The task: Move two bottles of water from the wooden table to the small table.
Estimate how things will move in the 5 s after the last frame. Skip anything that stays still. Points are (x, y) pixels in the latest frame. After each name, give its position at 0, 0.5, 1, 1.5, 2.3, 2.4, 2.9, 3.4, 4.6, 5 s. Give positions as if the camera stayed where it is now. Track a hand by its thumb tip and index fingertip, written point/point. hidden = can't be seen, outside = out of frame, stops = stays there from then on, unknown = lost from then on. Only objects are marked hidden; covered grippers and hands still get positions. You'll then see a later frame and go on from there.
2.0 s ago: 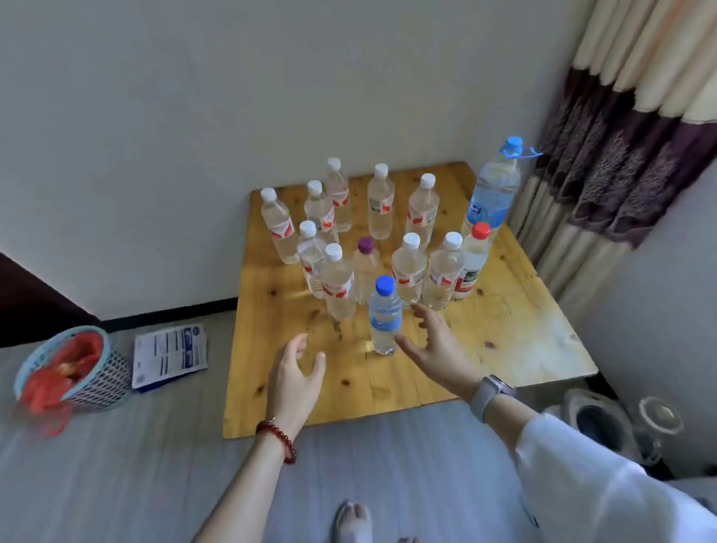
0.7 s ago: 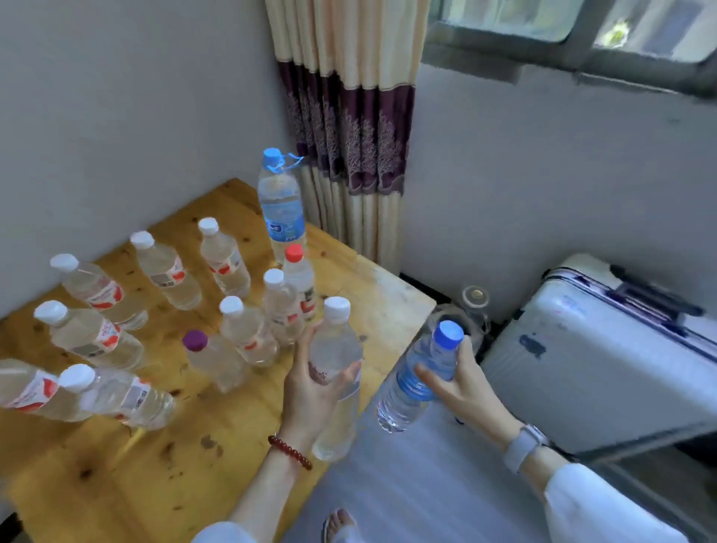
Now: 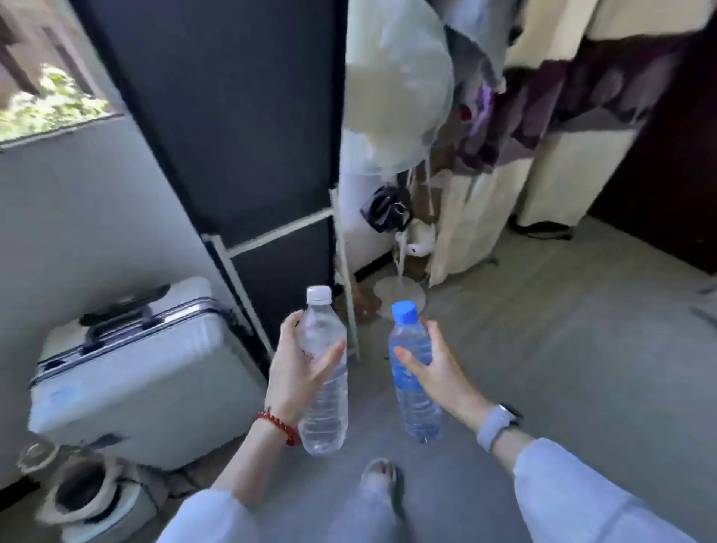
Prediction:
white-capped water bottle: (323, 372) (592, 254) outside outside outside outside outside outside hidden hidden
small blue-capped water bottle: (413, 372) (677, 303) outside outside outside outside outside outside hidden hidden
left hand: (342, 344)/(309, 311) (617, 243)/(607, 221) outside outside outside outside outside outside outside outside
right hand: (393, 350)/(407, 325) (675, 271)/(692, 268) outside outside outside outside outside outside outside outside

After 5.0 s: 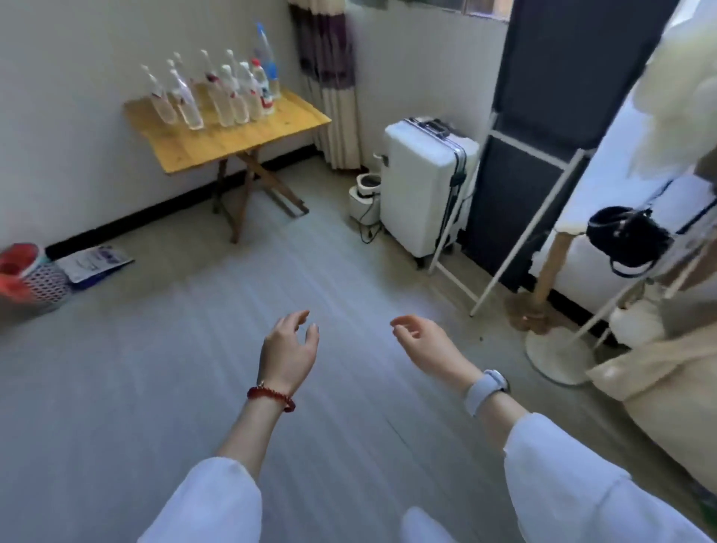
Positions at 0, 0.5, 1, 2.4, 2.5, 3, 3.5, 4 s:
white-capped water bottle: (186, 102) (186, 102) (186, 102) (175, 78) (172, 59) (226, 77) (308, 160) (417, 265)
white-capped water bottle: (236, 95) (236, 95) (236, 95) (223, 73) (220, 55) (256, 87) (319, 187) (394, 320)
left hand: (313, 325)/(309, 313) (220, 179)/(219, 178) (170, 120)/(167, 119) (176, 62)/(158, 52) (174, 43)/(158, 32) (219, 45)/(222, 44) (311, 131)/(321, 120) (433, 240)/(456, 232)
right hand: (397, 327)/(389, 326) (273, 172)/(271, 177) (219, 111)/(217, 114) (209, 64)/(216, 43) (207, 41)/(213, 25) (242, 59)/(252, 53) (311, 146)/(332, 150) (405, 268)/(424, 288)

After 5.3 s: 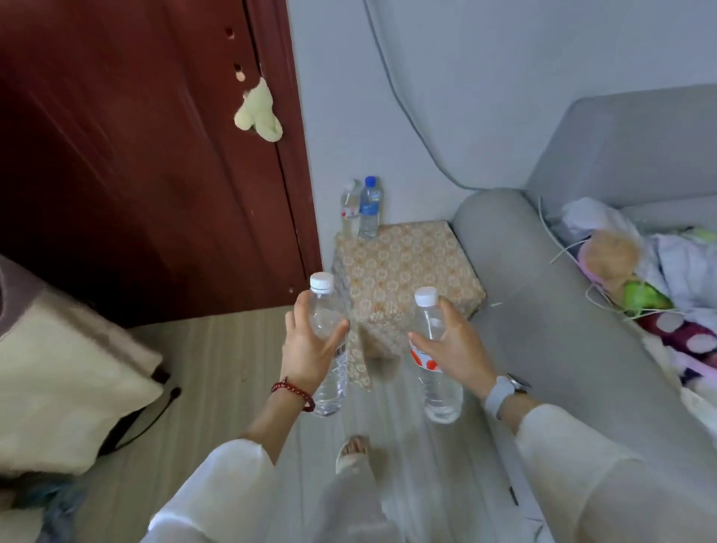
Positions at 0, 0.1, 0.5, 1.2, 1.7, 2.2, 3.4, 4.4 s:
white-capped water bottle: (327, 345) (339, 288) (397, 187) (408, 180) (408, 168) (406, 164) (408, 159) hidden
white-capped water bottle: (434, 355) (432, 305) (442, 207) (428, 189) (425, 185) (416, 182) (424, 156) hidden
left hand: (347, 318)/(316, 289) (356, 285)/(328, 259) (404, 213)/(383, 195) (405, 214)/(395, 193) (394, 201)/(392, 185) (394, 195)/(395, 180) (326, 206)/(310, 200) unknown
right hand: (408, 330)/(425, 300) (410, 294)/(429, 269) (428, 209)/(443, 196) (418, 204)/(424, 194) (418, 191)/(424, 188) (408, 193)/(420, 185) (355, 189)/(347, 196) unknown

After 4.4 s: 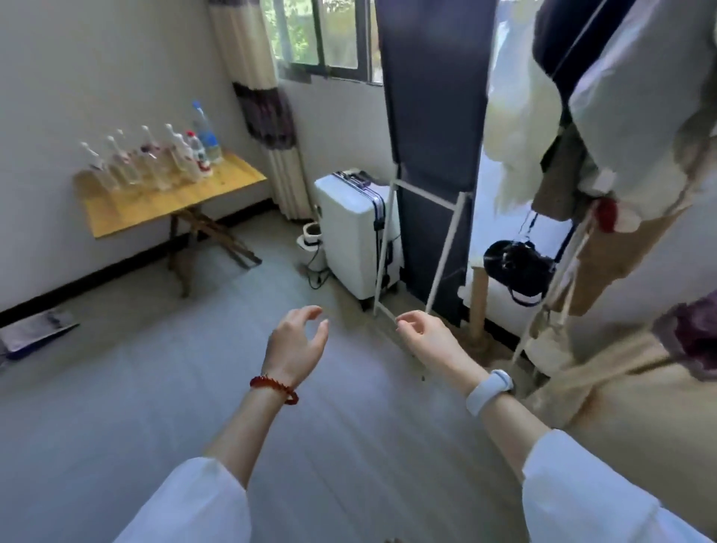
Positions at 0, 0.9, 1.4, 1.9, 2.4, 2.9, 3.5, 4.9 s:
white-capped water bottle: hidden (170, 144) (170, 144) (170, 144) (167, 141) (162, 125) (155, 78) (416, 350)
white-capped water bottle: (187, 158) (187, 158) (187, 158) (176, 157) (166, 115) (168, 104) (178, 84) (352, 391)
left hand: (326, 323)/(322, 311) (168, 162)/(167, 162) (149, 142)/(147, 143) (125, 139)/(124, 138) (166, 126)/(159, 125) (163, 113)/(153, 109) (149, 62)/(151, 62) (435, 368)/(457, 362)
right hand: (401, 323)/(395, 323) (206, 156)/(203, 159) (176, 129)/(175, 127) (162, 144)/(166, 141) (156, 96)/(163, 98) (162, 84)/(166, 87) (173, 58)/(180, 67) (393, 400)/(396, 431)

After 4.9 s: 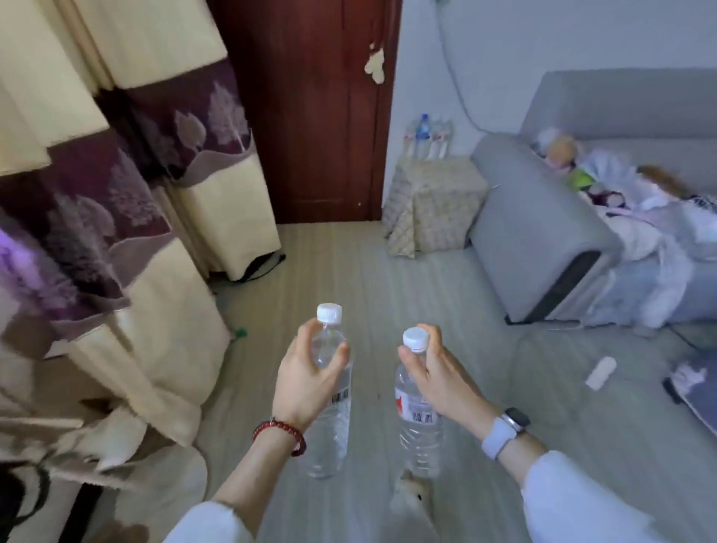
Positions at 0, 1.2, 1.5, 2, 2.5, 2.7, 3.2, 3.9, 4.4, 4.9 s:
white-capped water bottle: (328, 390) (416, 120) (428, 123) (422, 133) (420, 131) (418, 131) (419, 129) (440, 97) hidden hidden
white-capped water bottle: (418, 401) (452, 119) (455, 119) (435, 124) (432, 124) (429, 123) (430, 122) (448, 98) hidden hidden
left hand: (347, 338)/(334, 320) (427, 107)/(418, 102) (434, 119)/(422, 115) (427, 140)/(420, 133) (421, 142)/(417, 132) (418, 143)/(415, 131) (419, 141)/(413, 129) (419, 119)/(413, 120) (428, 186)/(418, 190) outside
right hand: (402, 341)/(413, 327) (452, 106)/(458, 103) (450, 118)/(455, 114) (431, 128)/(434, 127) (427, 136)/(432, 128) (423, 134)/(430, 129) (423, 135)/(431, 129) (431, 117)/(427, 122) (412, 159)/(414, 164) (557, 479)/(557, 506)

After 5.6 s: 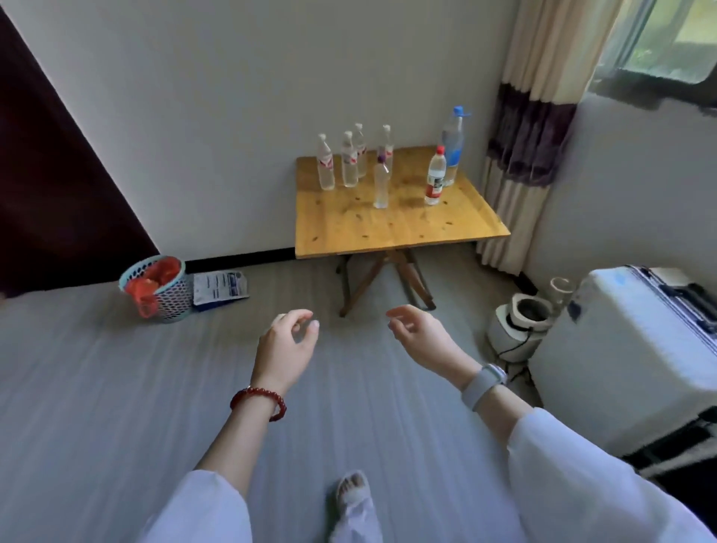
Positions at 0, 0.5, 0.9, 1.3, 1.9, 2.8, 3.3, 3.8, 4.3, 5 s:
white-capped water bottle: (325, 163) (325, 163) (325, 163) (324, 160) (321, 144) (484, 235) outside hidden hidden hidden
white-capped water bottle: (350, 160) (350, 160) (350, 160) (349, 158) (348, 147) (500, 270) outside hidden hidden hidden
left hand: (315, 325)/(315, 319) (320, 173)/(320, 172) (325, 141)/(316, 134) (330, 153)/(315, 142) (324, 123)/(317, 116) (500, 198)/(524, 192) unknown
right hand: (394, 322)/(387, 318) (360, 175)/(357, 178) (348, 141)/(353, 134) (341, 151)/(353, 141) (340, 130)/(351, 120) (505, 202)/(556, 230) unknown

